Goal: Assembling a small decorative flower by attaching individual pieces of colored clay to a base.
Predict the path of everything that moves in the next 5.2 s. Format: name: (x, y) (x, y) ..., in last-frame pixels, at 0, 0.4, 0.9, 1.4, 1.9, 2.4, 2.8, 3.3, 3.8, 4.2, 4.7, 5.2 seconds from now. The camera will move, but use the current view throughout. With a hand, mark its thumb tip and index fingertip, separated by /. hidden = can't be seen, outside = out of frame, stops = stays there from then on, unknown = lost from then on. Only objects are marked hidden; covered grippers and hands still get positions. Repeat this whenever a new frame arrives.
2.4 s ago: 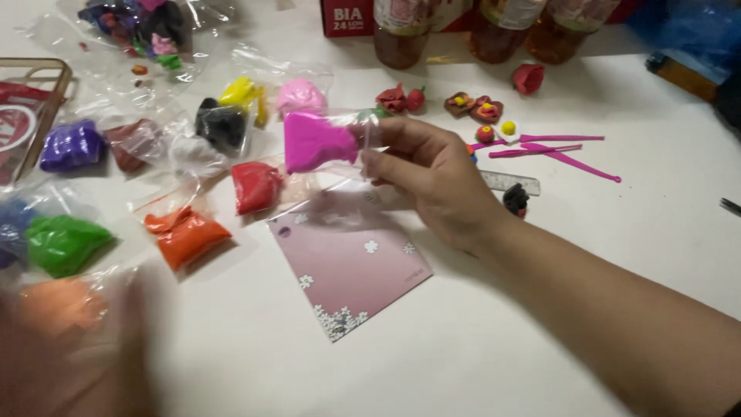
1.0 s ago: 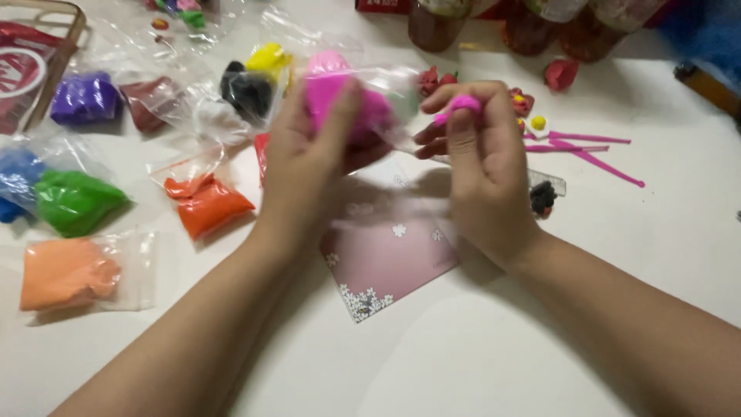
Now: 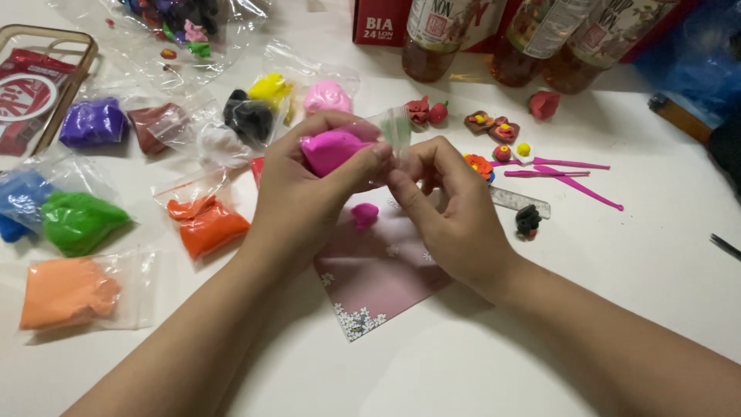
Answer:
bag of magenta clay: (345, 151) (369, 180) (395, 205) (393, 205) (394, 213) (386, 197) (392, 204) (395, 210) (360, 194) (262, 158) stops
small lump of magenta clay: (365, 214) (365, 214) (365, 214) (365, 214) (365, 214) (365, 214) (365, 214) (365, 214) (365, 214) (366, 216) (389, 173) (396, 166)
left hand: (383, 147)/(371, 140) (398, 162)/(385, 141) (386, 159)/(386, 171) (393, 164)/(384, 179) (393, 171)/(385, 182) (377, 146)/(369, 166) (391, 163)/(396, 170) (397, 166)/(393, 183) (358, 148)/(358, 163) (229, 101)/(186, 73) (407, 184)/(385, 168) (397, 182)/(392, 159)
right hand: (395, 174)/(408, 186) (426, 155)/(420, 163) (424, 158)/(419, 167) (415, 164)/(409, 166) (409, 169)/(404, 168) (428, 149)/(414, 143) (429, 154)/(421, 164) (419, 162)/(410, 160) (394, 183)/(392, 163) (362, 234)/(355, 212) (398, 181)/(403, 166) (402, 165)/(404, 154)

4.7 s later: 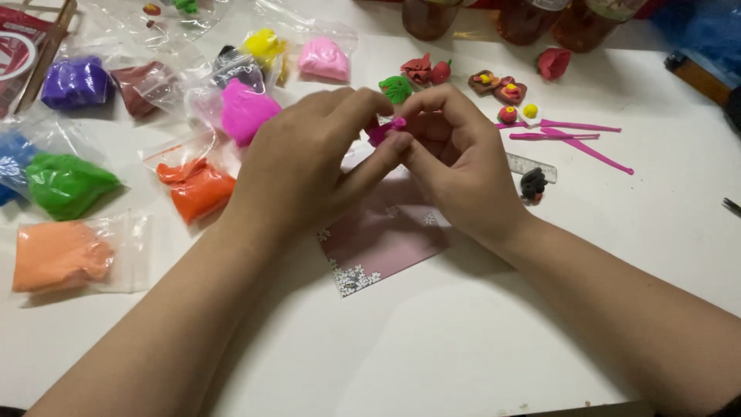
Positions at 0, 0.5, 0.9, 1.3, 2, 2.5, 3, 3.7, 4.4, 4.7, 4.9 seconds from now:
small lump of magenta clay: (386, 129) (393, 121) (390, 128) (375, 139) hidden hidden (373, 163) (370, 172) (371, 173) (390, 195) (388, 188)
orange clay flower on a multicolored base: (481, 132) (481, 132) (481, 132) (481, 132) (481, 132) (471, 137) (471, 136) (473, 174) (478, 175) (453, 180) (443, 179)
left hand: (404, 139)/(381, 123) (394, 139)/(389, 114) (395, 135)/(391, 132) (393, 140)/(365, 154) (391, 143)/(403, 132) (387, 144)/(401, 140) (401, 156)/(405, 150) (402, 165)/(391, 179) (414, 169)/(408, 175) (460, 211)/(443, 188) (452, 200)/(432, 184)
right hand: (395, 137)/(401, 121) (400, 119)/(401, 108) (436, 104)/(417, 118) (429, 106)/(419, 93) (538, 36)/(538, 43) (470, 107)/(469, 120) (480, 84)/(478, 102) (458, 106)/(464, 116) (463, 96)/(467, 111) (474, 72)/(464, 100) (467, 80)/(458, 105)

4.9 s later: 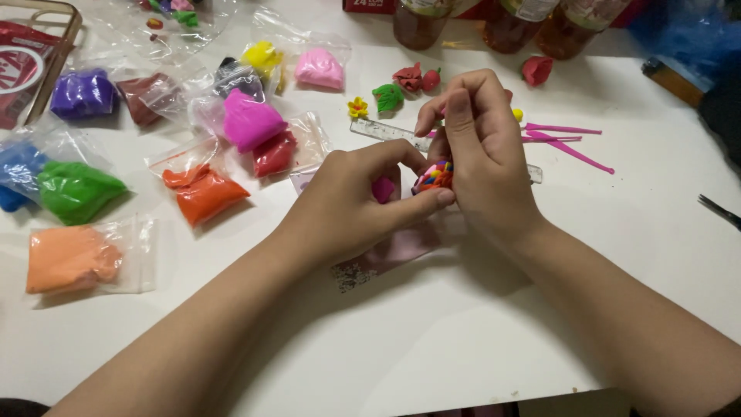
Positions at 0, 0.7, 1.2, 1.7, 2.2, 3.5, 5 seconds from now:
small lump of magenta clay: (383, 189) (318, 123) hidden hidden hidden hidden hidden
orange clay flower on a multicolored base: (434, 180) (362, 80) (403, 112) (406, 111) (410, 127) stops
left hand: (443, 199)/(424, 184) (341, 77)/(323, 113) (388, 119)/(386, 118) (394, 121)/(382, 123) (396, 128)/(390, 129) (391, 122)/(381, 126) (391, 120)/(384, 128)
right hand: (454, 88)/(447, 111) (481, 71)/(459, 80) (435, 106)/(432, 83) (443, 101)/(444, 102) (441, 96)/(440, 84) (441, 102)/(439, 106) (436, 101)/(439, 96)

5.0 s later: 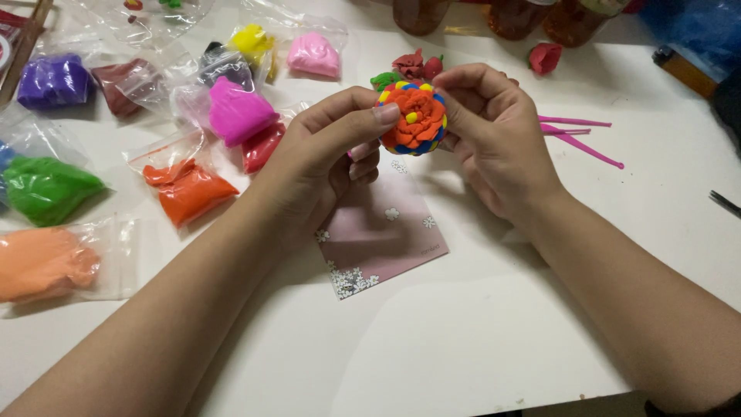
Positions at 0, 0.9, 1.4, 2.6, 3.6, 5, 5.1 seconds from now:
right hand: (440, 93)/(443, 87) (472, 68)/(455, 80) (448, 85)/(441, 79) (458, 74)/(456, 74) (453, 72)/(410, 98) (471, 71)/(415, 100) (464, 89)/(431, 97)

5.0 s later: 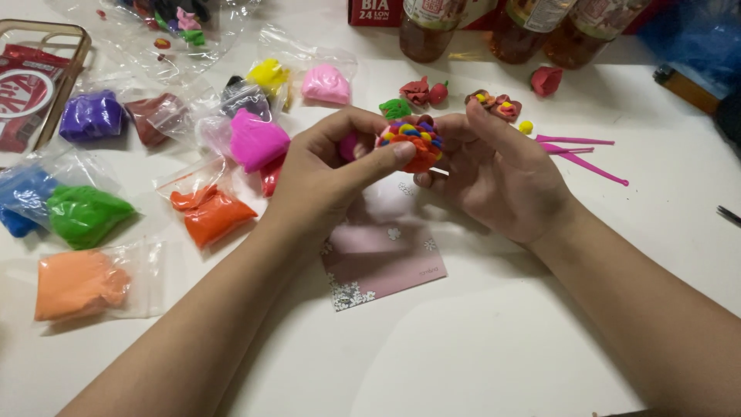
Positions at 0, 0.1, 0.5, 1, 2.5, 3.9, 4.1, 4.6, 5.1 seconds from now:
small lump of magenta clay: (350, 146) (345, 143) (349, 145) (351, 154) (391, 155) (412, 172) (418, 171) (406, 159) (403, 155)
orange clay flower on a multicolored base: (411, 142) (407, 142) (407, 147) (412, 154) (447, 214) (448, 238) (448, 238) (444, 217) (442, 210)
left hand: (409, 149)/(397, 141) (408, 145)/(392, 142) (421, 163)/(395, 149) (422, 170)/(403, 150) (446, 222)/(442, 214) (452, 251)/(435, 243) (455, 251)/(438, 243) (447, 226)/(440, 221) (444, 217)/(439, 214)
right hand: (472, 102)/(421, 128) (466, 118)/(435, 125) (437, 155)/(411, 131) (446, 136)/(417, 132) (415, 157)/(402, 149) (417, 165)/(411, 174) (426, 151)/(418, 163) (447, 113)/(444, 121) (451, 114)/(443, 116)

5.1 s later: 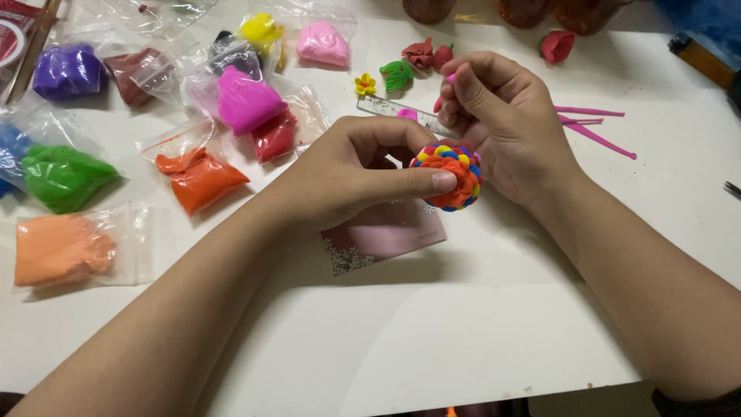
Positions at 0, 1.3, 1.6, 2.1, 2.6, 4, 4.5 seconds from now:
small lump of magenta clay: (408, 115) (409, 117) (409, 118) (410, 118) (410, 118) (409, 117) (394, 98)
orange clay flower on a multicolored base: (447, 175) (447, 178) (447, 179) (448, 180) (447, 180) (447, 176) (439, 154)
left hand: (450, 181)/(444, 179) (451, 185)/(443, 181) (452, 184)/(451, 179) (451, 186)/(450, 183) (451, 185)/(449, 180) (448, 184)/(444, 179) (442, 159)/(428, 156)
right hand: (459, 73)/(449, 77) (451, 81)/(454, 75) (447, 80)/(442, 76) (443, 85)/(438, 78) (447, 85)/(443, 78) (459, 78)/(488, 69) (449, 83)/(456, 74)

